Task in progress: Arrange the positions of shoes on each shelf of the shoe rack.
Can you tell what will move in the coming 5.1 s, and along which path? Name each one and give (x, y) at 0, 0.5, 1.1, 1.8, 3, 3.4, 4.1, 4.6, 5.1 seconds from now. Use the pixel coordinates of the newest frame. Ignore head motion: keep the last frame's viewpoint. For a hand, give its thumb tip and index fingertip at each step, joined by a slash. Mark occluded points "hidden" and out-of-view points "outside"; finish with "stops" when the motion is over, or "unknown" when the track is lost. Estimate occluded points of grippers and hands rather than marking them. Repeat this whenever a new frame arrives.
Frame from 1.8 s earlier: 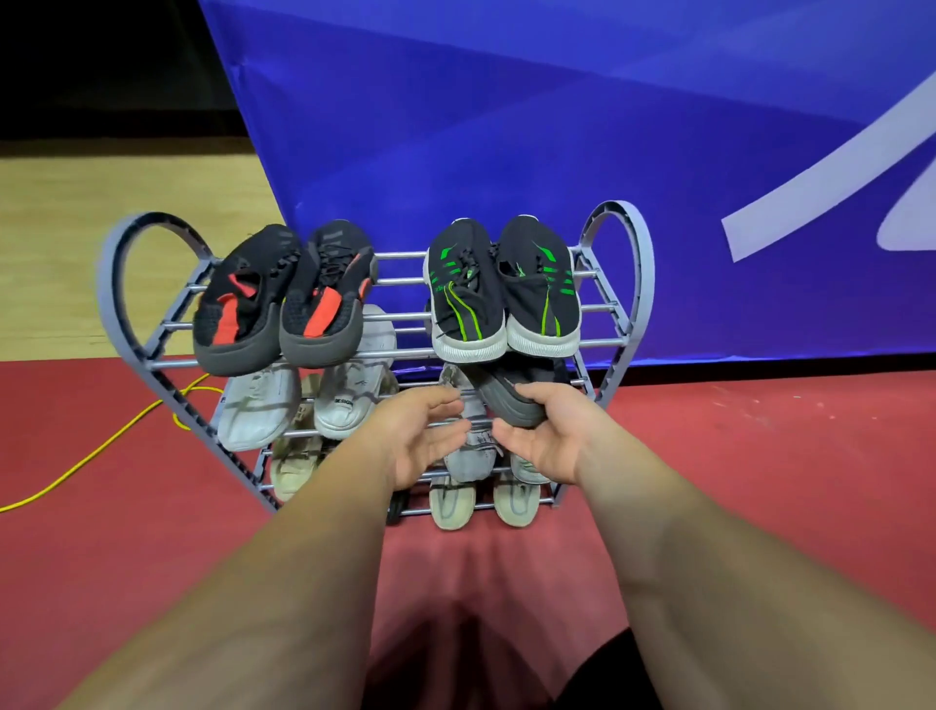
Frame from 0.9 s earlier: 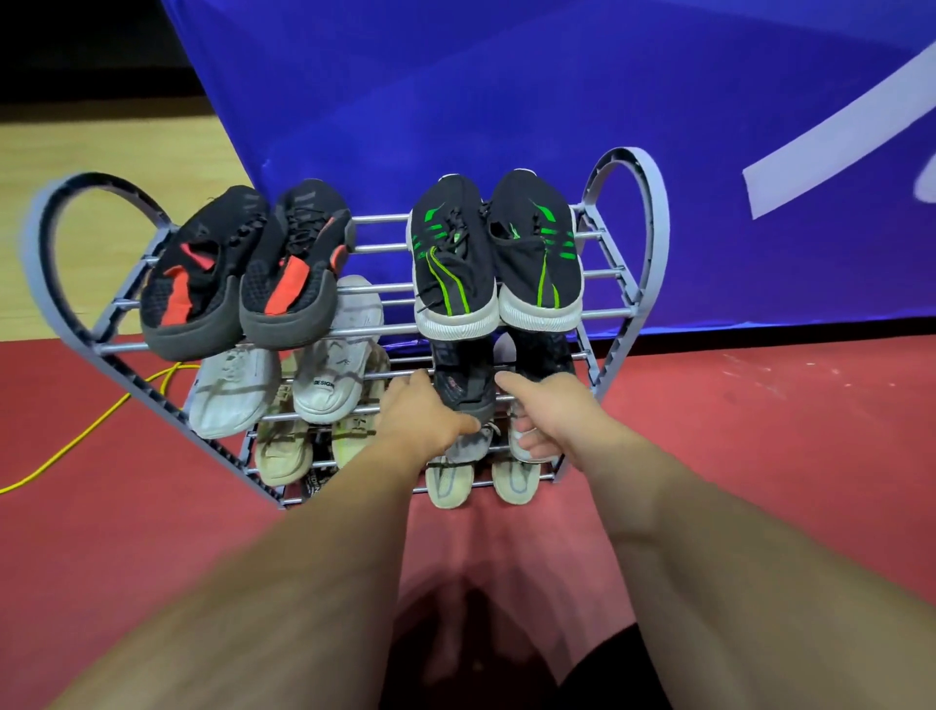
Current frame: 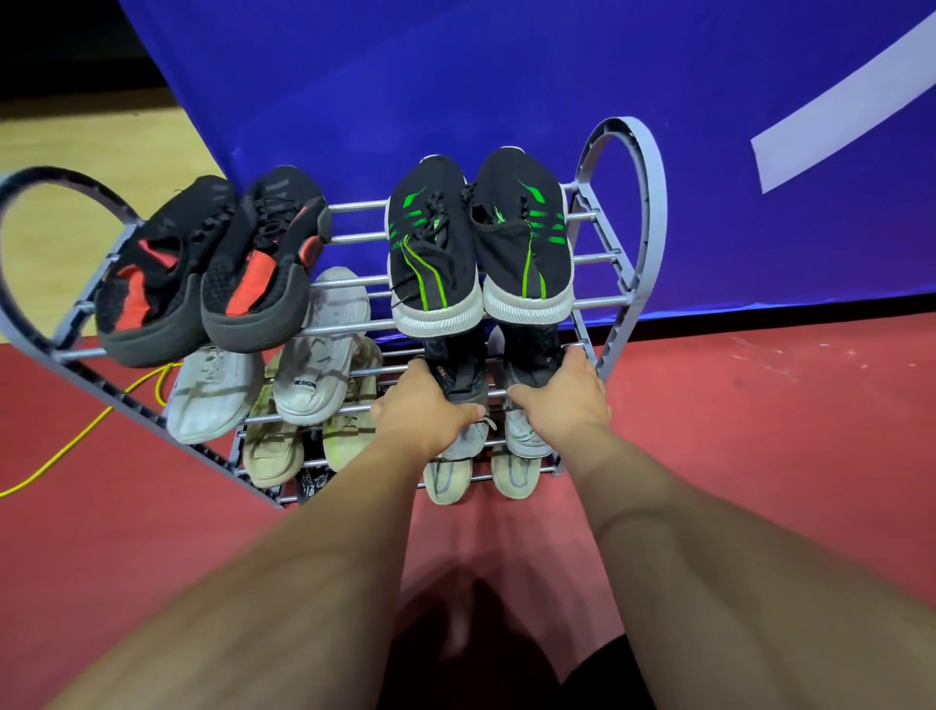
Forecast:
white sneaker with black lettering: (216, 388) (216, 388) (216, 388) (206, 387) (186, 385) (178, 417) (238, 425) (237, 382) (207, 388)
left hand: (486, 407)/(438, 382) (491, 394)/(444, 375) (399, 427)/(380, 430) (184, 447)/(187, 449) (150, 442)/(171, 430) (65, 494)/(82, 487) (105, 452)/(121, 456) (191, 406)/(213, 409) (195, 425)/(208, 422)
right hand: (514, 385)/(559, 362) (504, 391)/(554, 365) (492, 391)/(506, 407) (314, 405)/(333, 405) (320, 376)/(332, 381) (303, 371)/(315, 393) (307, 411)/(296, 421) (238, 394)/(226, 397) (215, 427)/(209, 427)

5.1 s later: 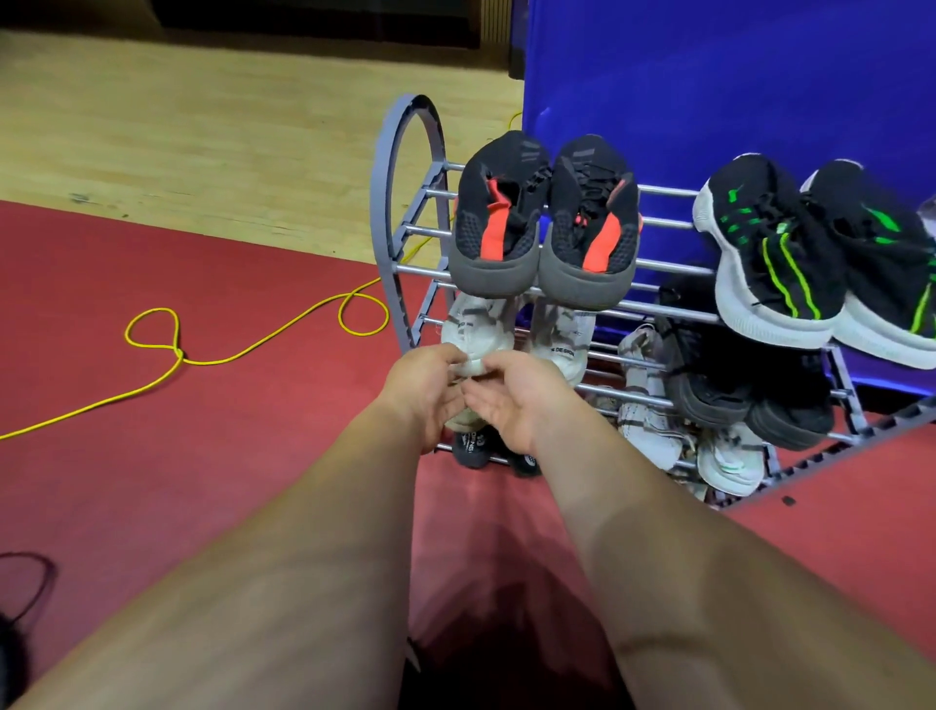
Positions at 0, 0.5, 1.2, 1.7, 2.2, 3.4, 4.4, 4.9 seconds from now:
white sneaker with green heel stripe: (648, 398) (648, 398) (648, 398) (648, 398) (648, 398) (648, 398) (731, 433) (679, 436)
left hand: (466, 360)/(475, 361) (480, 357)/(473, 356) (477, 349)/(466, 333) (479, 361)/(471, 341) (476, 354)/(467, 346) (685, 483)/(682, 485) (661, 450)/(663, 451) (588, 457)/(601, 459)
right hand: (477, 366)/(467, 365) (562, 351)/(542, 417) (551, 367)/(565, 382) (552, 364)/(577, 343) (545, 359)/(568, 344) (865, 520)/(861, 530) (743, 480)/(737, 469) (728, 493)/(730, 500)

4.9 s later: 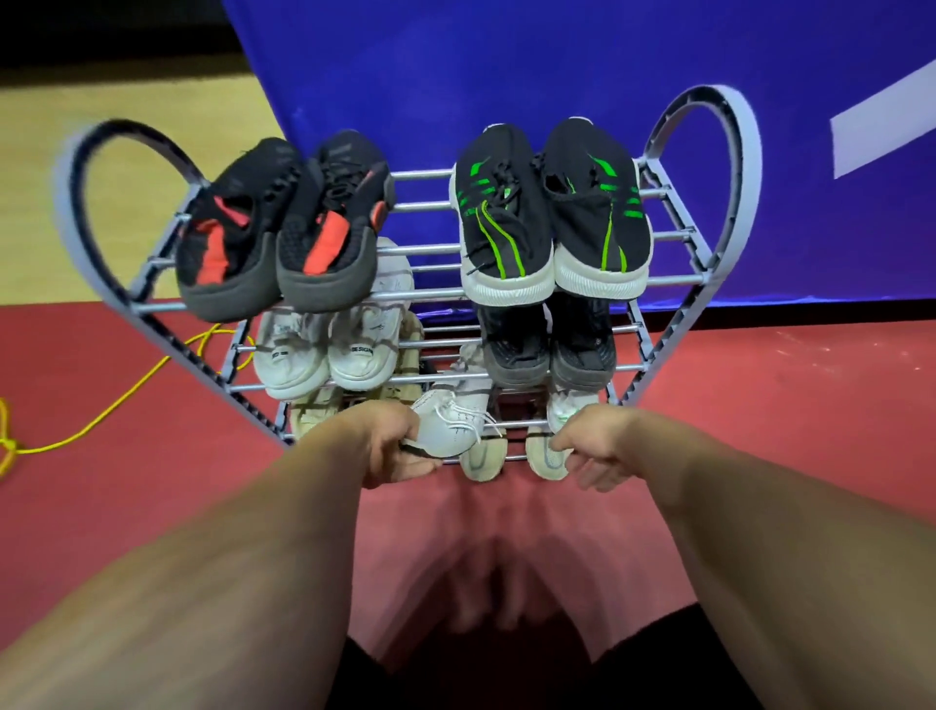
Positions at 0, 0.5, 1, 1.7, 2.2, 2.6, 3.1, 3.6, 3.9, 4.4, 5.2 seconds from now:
white sneaker with green heel stripe: (453, 410) (431, 507) (491, 476) (495, 412) (501, 417) (512, 418) (514, 409) (513, 410) (502, 381) stops
left hand: (418, 446)/(436, 443) (316, 500)/(335, 504) (426, 436)/(431, 446) (485, 412)/(490, 406) (496, 431)/(495, 438) (508, 436)/(508, 439) (509, 422)/(512, 425) (515, 422)/(508, 429) (480, 440)/(472, 445) (346, 493)/(339, 504) (281, 469)/(285, 473)
right hand: (552, 443)/(562, 448) (486, 433)/(514, 477) (536, 510)/(540, 516) (502, 420)/(496, 419) (577, 404)/(582, 430) (570, 420)/(570, 424) (571, 418)/(567, 420) (570, 415)/(567, 420) (581, 446)/(592, 454) (483, 474)/(491, 482) (369, 460)/(374, 468)

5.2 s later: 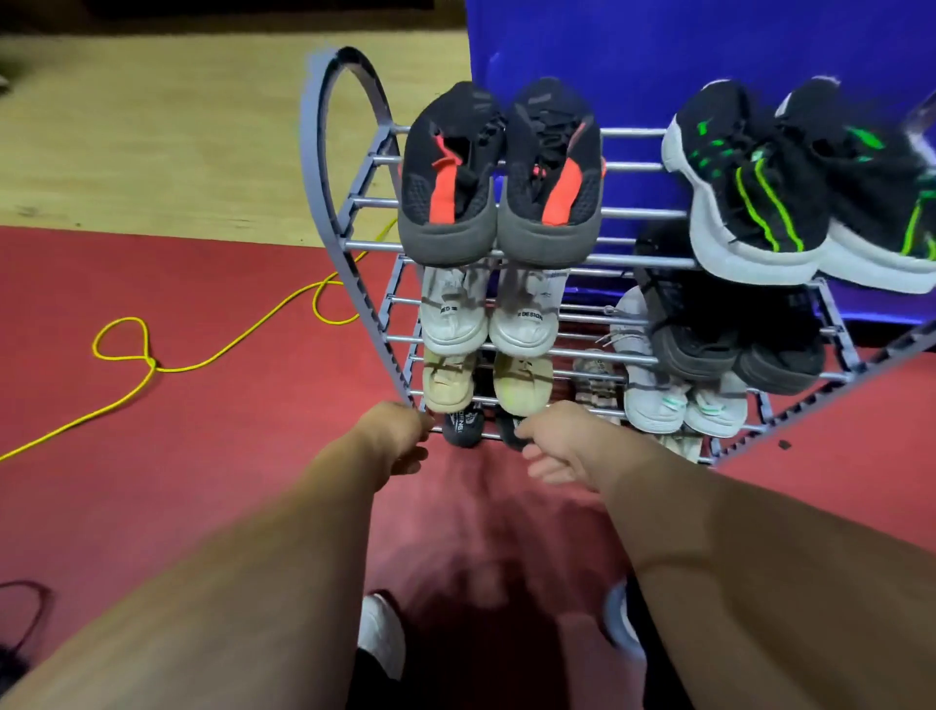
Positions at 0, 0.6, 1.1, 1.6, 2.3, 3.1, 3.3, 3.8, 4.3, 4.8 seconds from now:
tan sneaker with lime stripe: (524, 382) (523, 385) (534, 380) (539, 400) (538, 446) (530, 430) (540, 401) (532, 390) (529, 386) (519, 381)
left hand: (432, 424)/(432, 429) (453, 398)/(458, 400) (462, 384)/(462, 391) (453, 403)/(452, 410) (472, 498)/(454, 495) (520, 462)/(519, 472) (507, 427)/(504, 433) (447, 392)/(439, 391) (446, 399)/(449, 381) (457, 401)/(453, 385)
right hand: (517, 430)/(522, 439) (519, 390)/(515, 403) (525, 389)/(522, 395) (553, 424)/(546, 434) (663, 391)/(647, 392) (522, 463)/(515, 476) (528, 427)/(534, 422) (519, 401)/(535, 391) (521, 394)/(528, 386) (504, 399)/(517, 388)

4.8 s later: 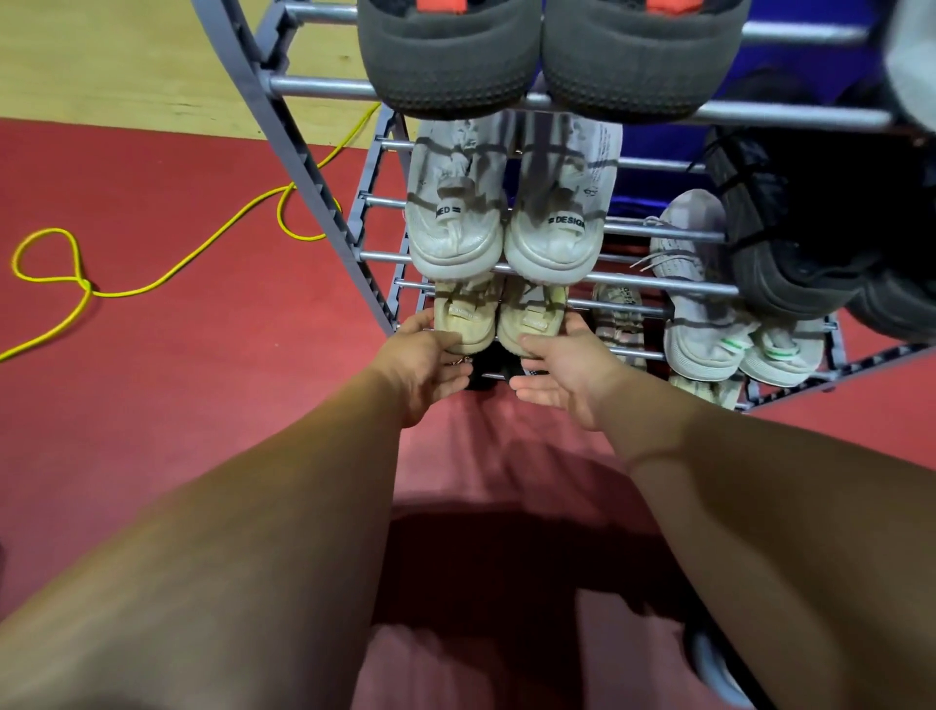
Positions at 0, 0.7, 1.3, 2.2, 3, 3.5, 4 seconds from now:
tan sneaker with lime stripe: (532, 313) (537, 278) stops
cream sneaker with grey and pink trim: (619, 325) (619, 325) (619, 325) (615, 365) (598, 428) (610, 435) (649, 390)
left hand: (458, 340)/(452, 318) (635, 539)/(621, 522) (666, 482)/(662, 492) (641, 392)/(640, 403) (555, 450)/(567, 442) (567, 399)/(567, 394) (663, 391)/(656, 389)
right hand: (517, 338)/(533, 323) (892, 512)/(877, 515) (809, 495)/(806, 506) (695, 419)/(680, 429) (702, 420)/(675, 445) (671, 448)/(649, 461) (674, 396)/(655, 397)

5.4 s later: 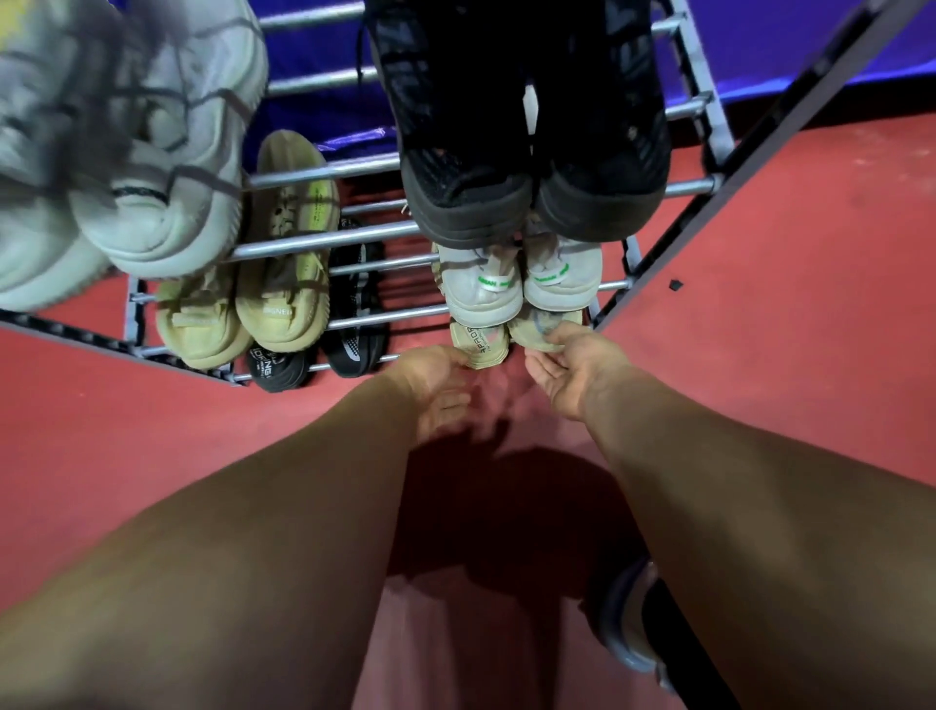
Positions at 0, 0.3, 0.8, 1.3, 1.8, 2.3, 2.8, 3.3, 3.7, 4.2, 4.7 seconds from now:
cream sneaker with grey and pink trim: (477, 337) (477, 337) (477, 337) (477, 337) (477, 337) (477, 337) (481, 339) (481, 339) (485, 335) (470, 318) (470, 318)
cream sneaker with grey and pink trim: (543, 326) (572, 366) (613, 484) (613, 583) (616, 592) (560, 428) (547, 338) (549, 338) (548, 330) stops
left hand: (471, 364)/(483, 368) (432, 408)/(440, 416) (456, 471)/(448, 455) (341, 541)/(393, 487) outside (558, 458)/(549, 511) (489, 357)/(480, 359) (480, 353)/(483, 352) (482, 339)/(473, 335) (478, 353)/(482, 350) (284, 410)/(290, 410)
right hand: (540, 339)/(535, 330) (597, 410)/(587, 400) (863, 542)/(754, 493) outside (716, 439)/(691, 435) (559, 468)/(550, 464) (555, 346)/(563, 304) (547, 352)/(551, 344) (550, 333)/(561, 319) (543, 358)/(539, 369) (405, 383)/(398, 398)

